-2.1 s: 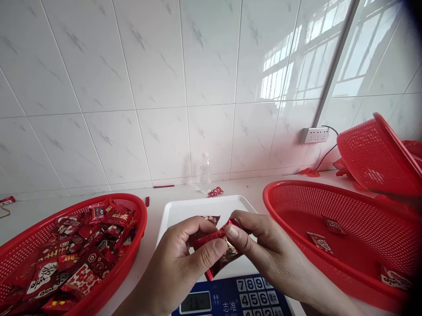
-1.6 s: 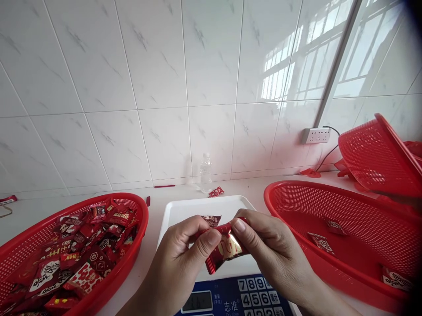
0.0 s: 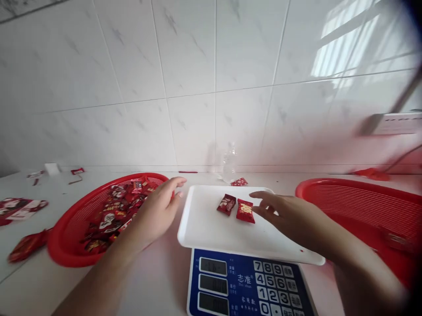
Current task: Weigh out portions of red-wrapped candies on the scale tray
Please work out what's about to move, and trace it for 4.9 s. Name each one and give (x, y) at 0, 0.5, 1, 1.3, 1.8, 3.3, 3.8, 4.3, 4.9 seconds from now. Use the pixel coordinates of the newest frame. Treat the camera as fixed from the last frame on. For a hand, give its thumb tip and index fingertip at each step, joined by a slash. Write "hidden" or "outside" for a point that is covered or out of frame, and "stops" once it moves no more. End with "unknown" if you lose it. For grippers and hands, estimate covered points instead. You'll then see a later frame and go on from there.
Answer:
red and yellow snack packet: hidden hidden hidden (144, 202) (190, 202) hidden hidden (117, 220) (117, 220)
pastel candy packet: hidden hidden hidden hidden hidden hidden hidden (125, 194) (205, 213)
left hand: (182, 191)/(186, 182) (141, 227)/(144, 223) (144, 206)/(134, 211) (144, 191)/(135, 196) (178, 181)/(173, 191) (158, 223)/(164, 217) (156, 213)/(146, 215) (128, 190)/(120, 194) (197, 219)/(198, 212)
right hand: (257, 206)/(251, 197) (263, 206)/(254, 195) (262, 206)/(253, 194) (262, 206)/(253, 196) (240, 211)/(233, 204) (238, 211)/(232, 202) (244, 207)/(237, 196) (242, 208)/(237, 197) (258, 199)/(248, 189)

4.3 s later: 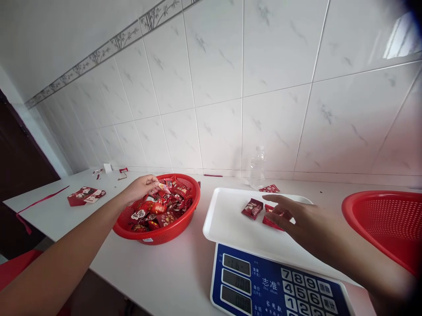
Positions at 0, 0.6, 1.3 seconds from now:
pastel candy packet: (162, 187) (229, 209) (260, 236)
left hand: (164, 184)/(158, 187) (221, 213)/(222, 208) (176, 218)/(178, 210)
right hand: (268, 210)/(263, 200) (285, 201)/(275, 191) (284, 208)/(275, 195)

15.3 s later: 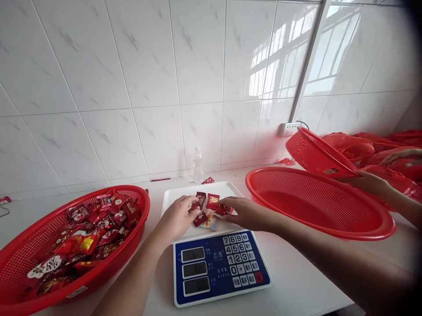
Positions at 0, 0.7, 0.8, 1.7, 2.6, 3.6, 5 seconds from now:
pastel candy packet: (210, 221) (210, 221) (210, 221) (210, 221) (211, 210) (267, 199) hidden
left hand: (199, 209)/(201, 201) (175, 176)/(177, 174) (183, 181)/(186, 178) (206, 228)/(214, 212) (197, 224)/(203, 220) (184, 202)/(191, 192) (143, 215)/(143, 223)
right hand: (222, 216)/(217, 205) (224, 225)/(218, 200) (226, 220)/(218, 201) unknown

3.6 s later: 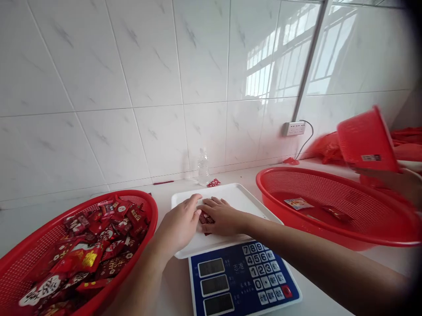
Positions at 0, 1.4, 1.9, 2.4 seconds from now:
left hand: (200, 209)/(205, 197) (154, 225)/(154, 234) unknown
right hand: (199, 231)/(197, 211) outside unknown

